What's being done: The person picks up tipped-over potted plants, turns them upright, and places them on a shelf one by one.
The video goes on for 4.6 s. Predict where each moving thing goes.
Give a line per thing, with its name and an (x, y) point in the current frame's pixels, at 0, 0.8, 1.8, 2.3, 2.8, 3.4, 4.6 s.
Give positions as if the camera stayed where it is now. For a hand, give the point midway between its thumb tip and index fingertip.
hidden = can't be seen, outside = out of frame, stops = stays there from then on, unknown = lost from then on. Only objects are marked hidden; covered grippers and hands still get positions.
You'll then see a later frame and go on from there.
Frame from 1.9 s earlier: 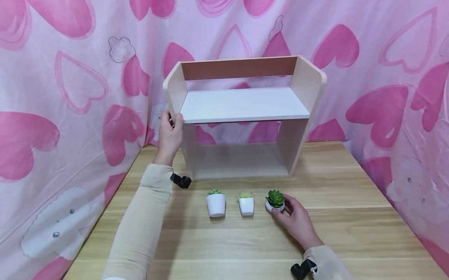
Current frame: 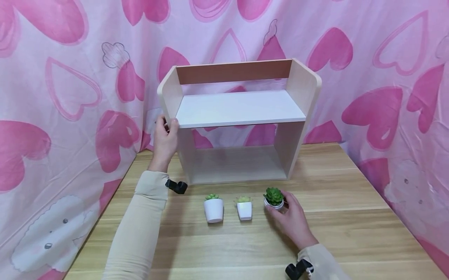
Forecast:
dark green succulent in round white pot: (274, 200) (280, 171) (283, 123) (283, 113) (283, 107) (279, 103) (276, 103)
right hand: (275, 200) (279, 170) (284, 122) (283, 110) (283, 104) (280, 99) (292, 99)

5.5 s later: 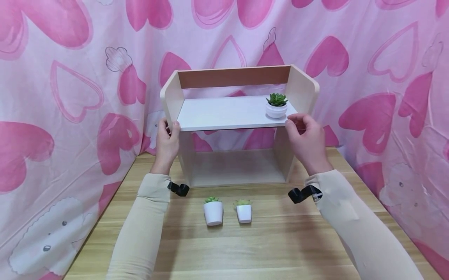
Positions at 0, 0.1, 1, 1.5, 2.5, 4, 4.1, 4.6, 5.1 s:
right hand: (290, 118) (289, 120) (277, 146) (271, 160) (261, 183) (252, 208) (251, 208) (247, 213) (246, 216)

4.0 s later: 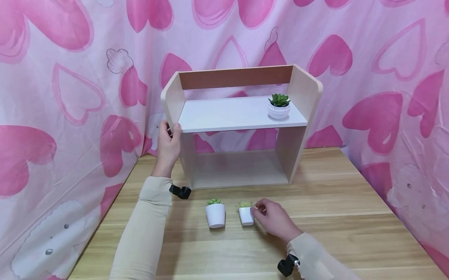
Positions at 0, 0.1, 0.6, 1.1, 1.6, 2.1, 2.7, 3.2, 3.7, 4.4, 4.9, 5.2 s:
right hand: (254, 210) (254, 211) (250, 216) (249, 218) (247, 218) (247, 218) (249, 212) (251, 207) (249, 209) (246, 214) stops

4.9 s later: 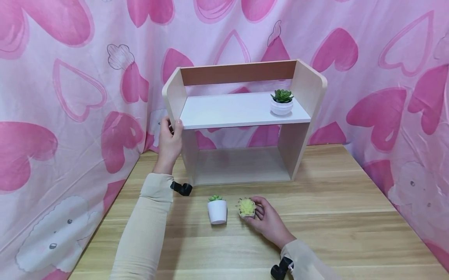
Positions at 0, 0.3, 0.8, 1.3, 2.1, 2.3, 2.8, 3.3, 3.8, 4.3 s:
yellow succulent in square white pot: (246, 208) (247, 209) (248, 208) (248, 209) (251, 195) (253, 186) (260, 170) (254, 152) (254, 125) (248, 111)
right hand: (248, 211) (249, 210) (249, 210) (250, 211) (253, 195) (256, 186) (263, 170) (256, 151) (256, 125) (249, 109)

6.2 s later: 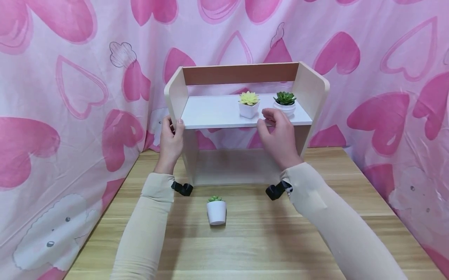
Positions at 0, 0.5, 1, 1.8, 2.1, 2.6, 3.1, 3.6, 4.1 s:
light green succulent in tapered white pot: (216, 212) (216, 212) (216, 212) (216, 212) (216, 212) (216, 212) (212, 213) (208, 214) (207, 214)
right hand: (262, 115) (255, 136) (243, 159) (231, 192) (227, 200) (223, 207) (217, 210) (210, 215) (209, 212)

